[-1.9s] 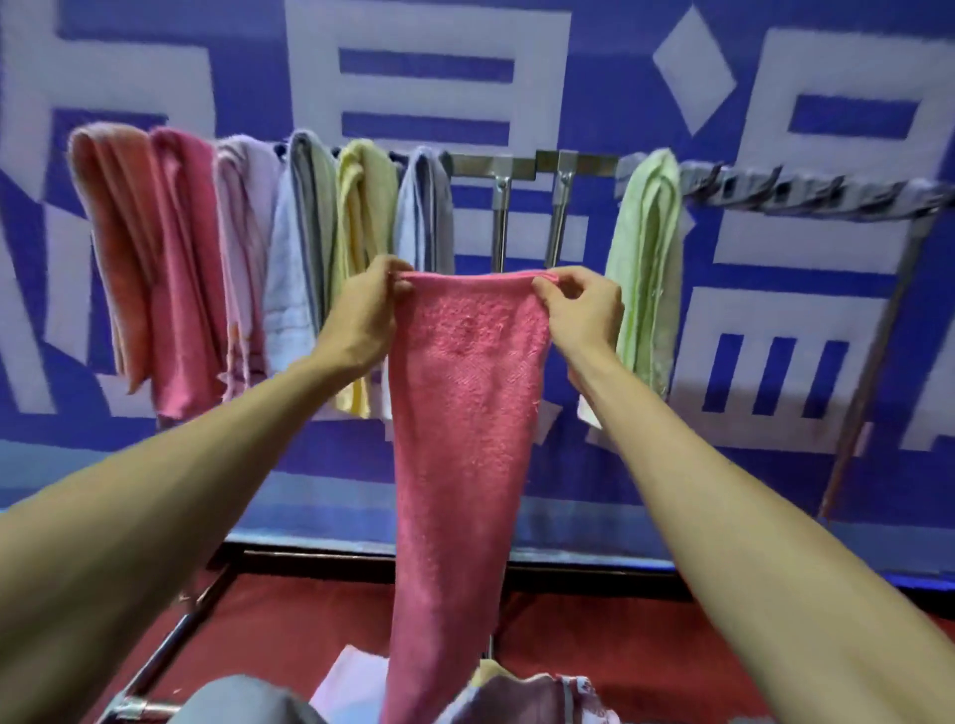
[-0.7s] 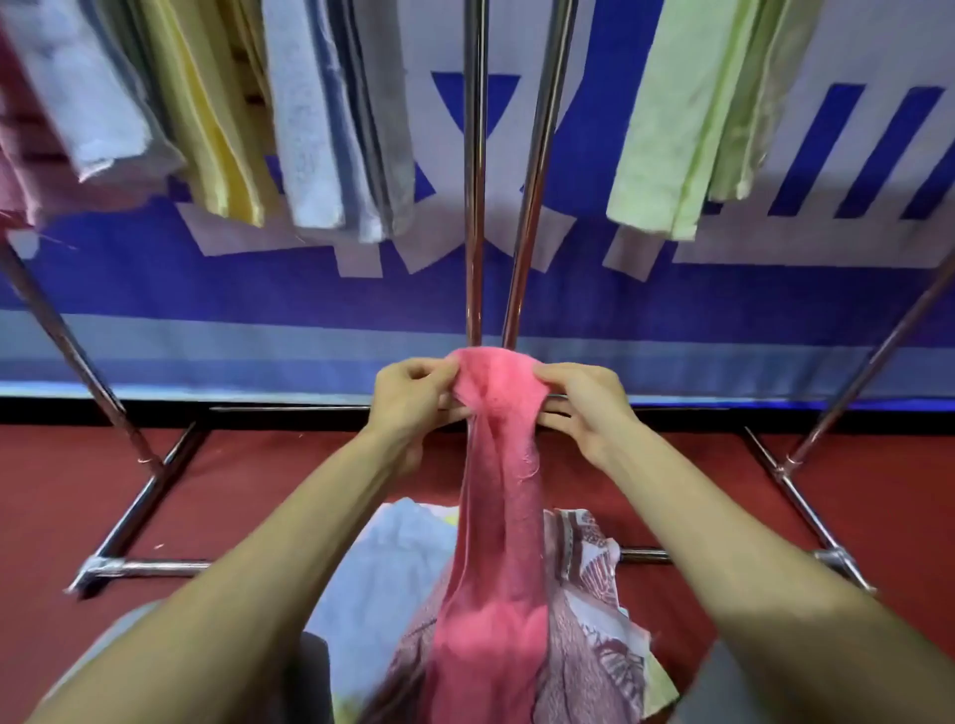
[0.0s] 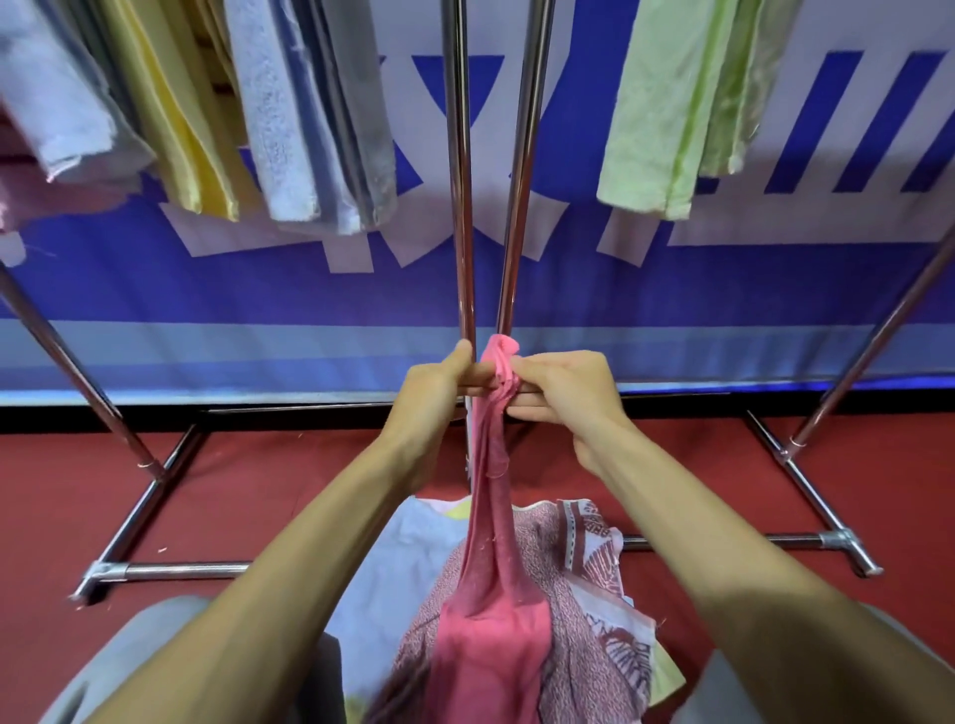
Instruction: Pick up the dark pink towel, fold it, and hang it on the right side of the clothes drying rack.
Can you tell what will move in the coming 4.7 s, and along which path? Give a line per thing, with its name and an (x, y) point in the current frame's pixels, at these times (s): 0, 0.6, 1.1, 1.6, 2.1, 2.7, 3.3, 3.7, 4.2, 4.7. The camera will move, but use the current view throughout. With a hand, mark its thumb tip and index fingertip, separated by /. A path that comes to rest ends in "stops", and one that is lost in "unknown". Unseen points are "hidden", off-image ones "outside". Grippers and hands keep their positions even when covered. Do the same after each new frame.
bright pink towel: (492, 567) (504, 558) (506, 521) (531, 359) (568, 222) (555, 326) (625, 260) (693, 170) (804, 29) (795, 89)
left hand: (477, 343)/(512, 367) (487, 383)/(470, 343) (507, 338)/(502, 331) outside outside (337, 33)/outside (696, 115)/(711, 120) outside outside outside
right hand: (505, 363)/(499, 375) (536, 369)/(524, 384) (547, 306)/(529, 291) outside outside (615, 51)/(592, 64) outside outside outside outside

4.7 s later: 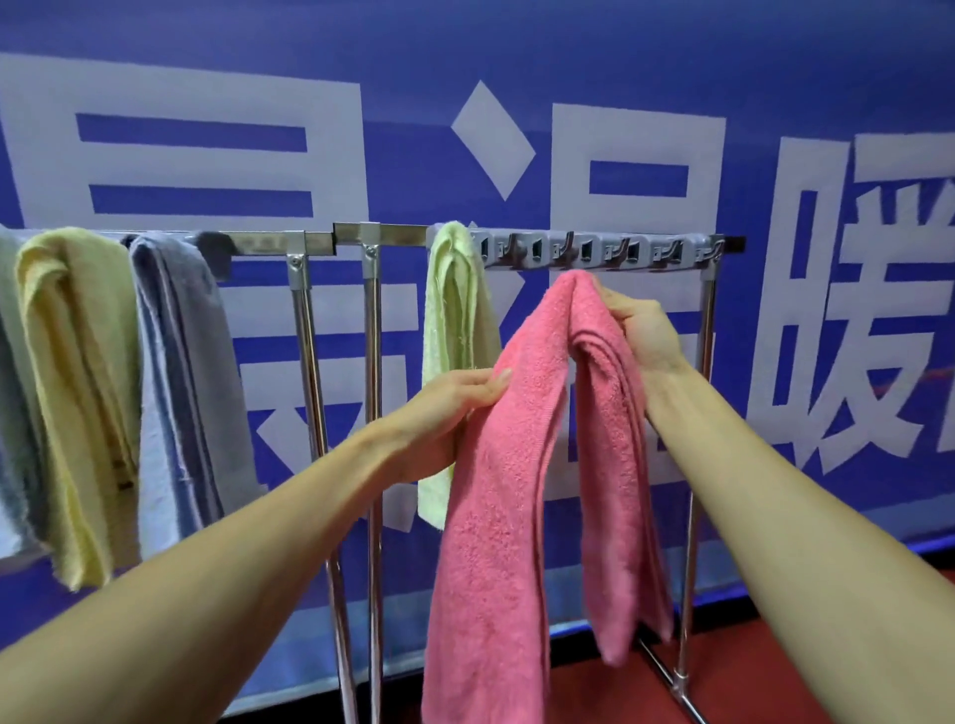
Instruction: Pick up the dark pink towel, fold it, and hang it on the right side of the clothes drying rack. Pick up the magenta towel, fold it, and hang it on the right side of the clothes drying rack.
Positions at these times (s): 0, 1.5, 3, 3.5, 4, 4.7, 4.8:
bright pink towel: (515, 448) (524, 385) hidden (490, 471) stops
left hand: (519, 381)/(540, 395) (498, 322)/(509, 309) outside outside outside (257, 663)/(264, 696) (224, 656)/(242, 680)
right hand: (582, 285)/(566, 283) (533, 314)/(536, 323) outside outside (344, 664)/(339, 673) (398, 670)/(427, 679) (405, 686)/(424, 696)

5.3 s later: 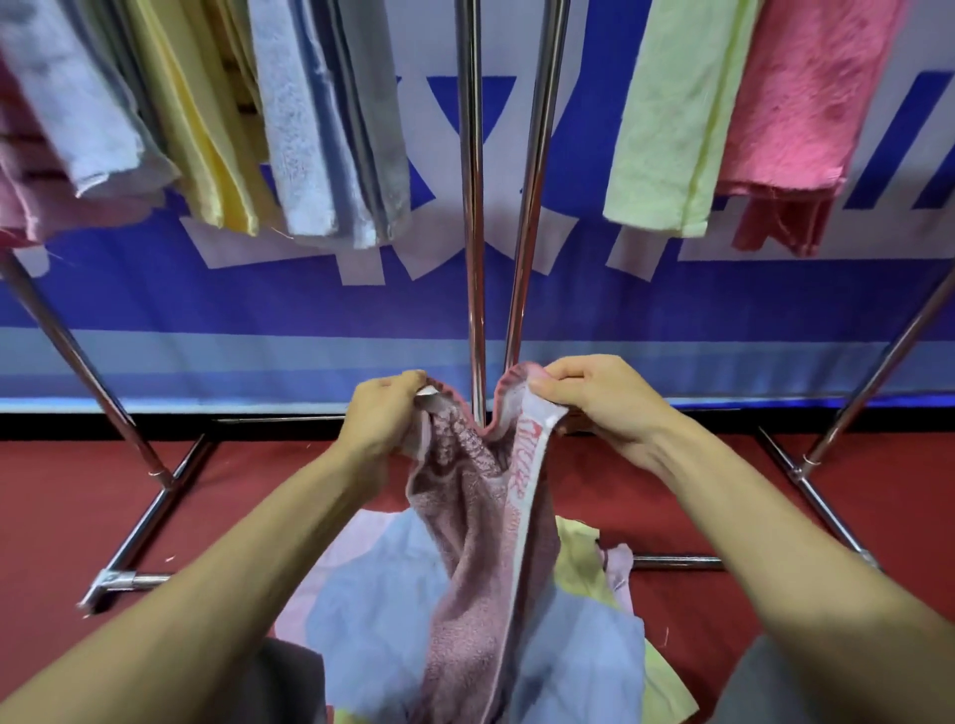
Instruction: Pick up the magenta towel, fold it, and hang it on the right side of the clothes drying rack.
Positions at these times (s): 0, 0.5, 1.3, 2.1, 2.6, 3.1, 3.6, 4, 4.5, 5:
mauve towel with leaf pattern: (477, 552) (478, 556) (487, 591) (526, 579) (490, 560) (481, 488) (492, 14) outside (467, 267) (495, 465)
left hand: (424, 380)/(437, 403) (442, 388)/(431, 420) (479, 411)/(477, 407) (491, 413)/(464, 418) (457, 360)/(453, 370) (383, 167)/(392, 165) unknown
right hand: (525, 386)/(531, 396) (544, 366)/(534, 361) (482, 461)/(482, 439) (596, 410)/(587, 401) (574, 386)/(580, 386) (607, 160)/(580, 177) unknown

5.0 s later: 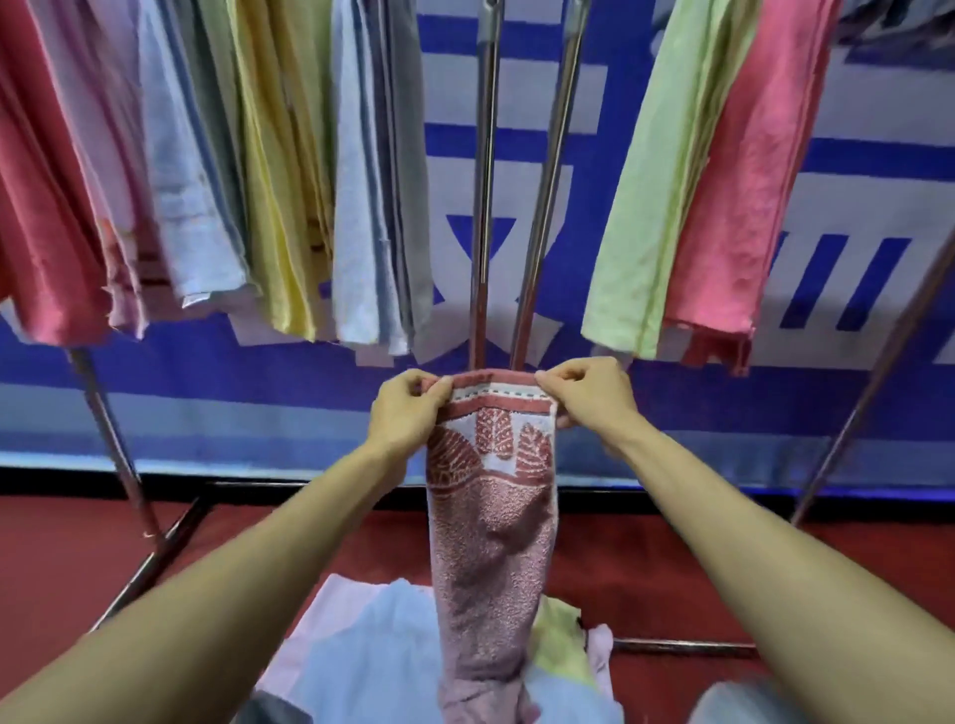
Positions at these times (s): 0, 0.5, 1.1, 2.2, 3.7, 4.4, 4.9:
mauve towel with leaf pattern: (489, 537) (489, 581) (501, 593) (505, 559) (500, 377) (511, 429) (593, 426)
left hand: (451, 380)/(447, 396) (473, 453)/(478, 459) (496, 468)/(506, 466) (506, 404)/(504, 401) outside (422, 240)/(464, 330) (611, 217)/(612, 213)
right hand: (537, 376)/(541, 395) (495, 452)/(496, 460) (504, 458)/(503, 462) (531, 412)/(534, 383) (507, 260)/(494, 298) (530, 198)/(534, 209) (676, 174)/(627, 240)

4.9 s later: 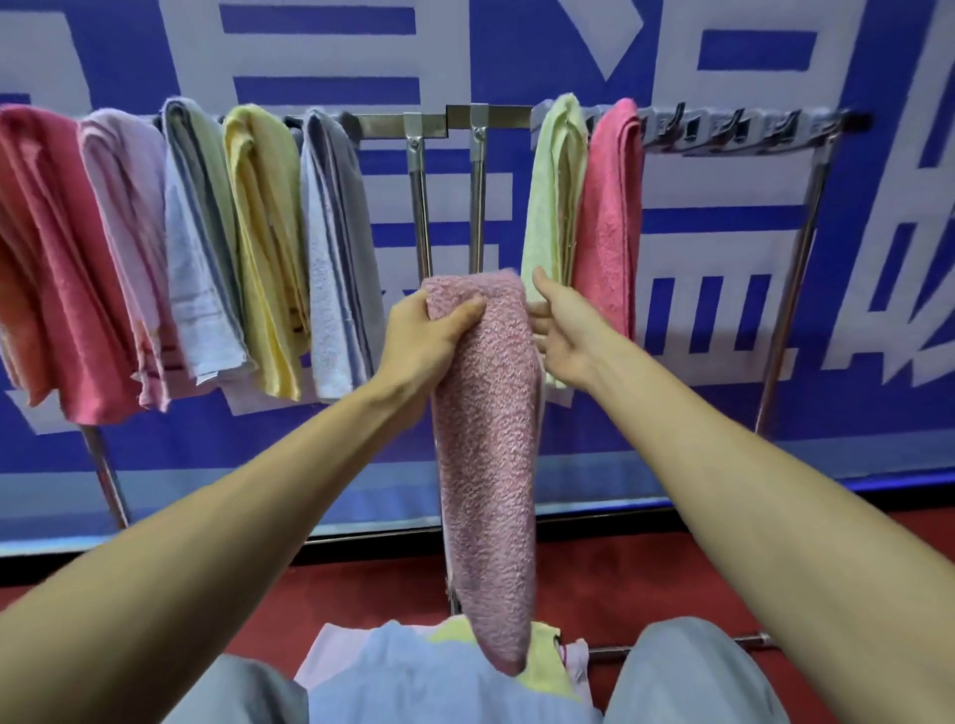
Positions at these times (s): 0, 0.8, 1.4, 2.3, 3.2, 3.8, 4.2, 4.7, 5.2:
mauve towel with leaf pattern: (486, 433) (456, 411) (518, 412) (563, 348) (669, 312) (711, 243) (716, 247) (652, 217) (662, 237)
left hand: (479, 303)/(480, 299) (419, 344)/(461, 375) (507, 512)/(505, 466) (571, 290)/(573, 280) (678, 254)/(664, 274) (687, 225)/(696, 239) (725, 142)/(741, 153) (664, 102)/(641, 115) (647, 111)/(631, 115)
right hand: (525, 270)/(502, 311) (463, 311)/(458, 305) (538, 321)/(546, 297) (632, 257)/(623, 290) (682, 202)/(656, 227) (749, 229)/(746, 254) (749, 160)/(731, 149) (698, 102)/(695, 105) (686, 162)/(682, 171)

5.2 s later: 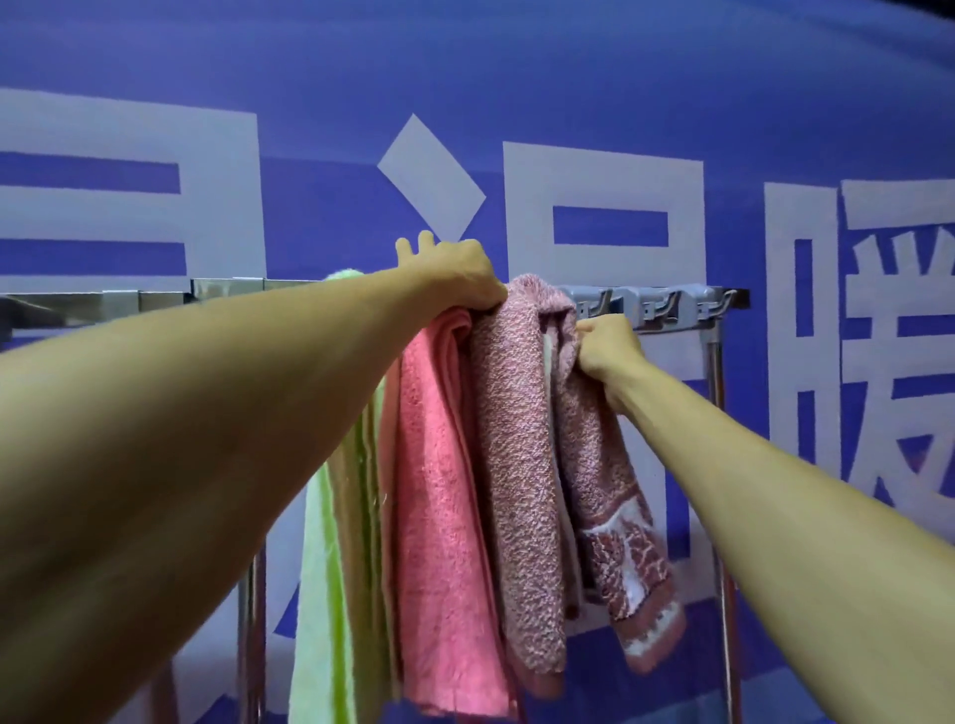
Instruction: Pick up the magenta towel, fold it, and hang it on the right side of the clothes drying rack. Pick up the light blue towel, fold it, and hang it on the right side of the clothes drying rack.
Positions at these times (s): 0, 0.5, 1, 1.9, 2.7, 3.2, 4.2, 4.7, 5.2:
mauve towel with leaf pattern: (537, 455) (542, 478) (493, 704) stops
left hand: (488, 285)/(468, 291) (524, 322)/(491, 296) outside outside outside outside outside outside outside
right hand: (554, 346)/(549, 361) (602, 358)/(579, 359) (466, 665)/(457, 670) outside outside outside outside outside outside

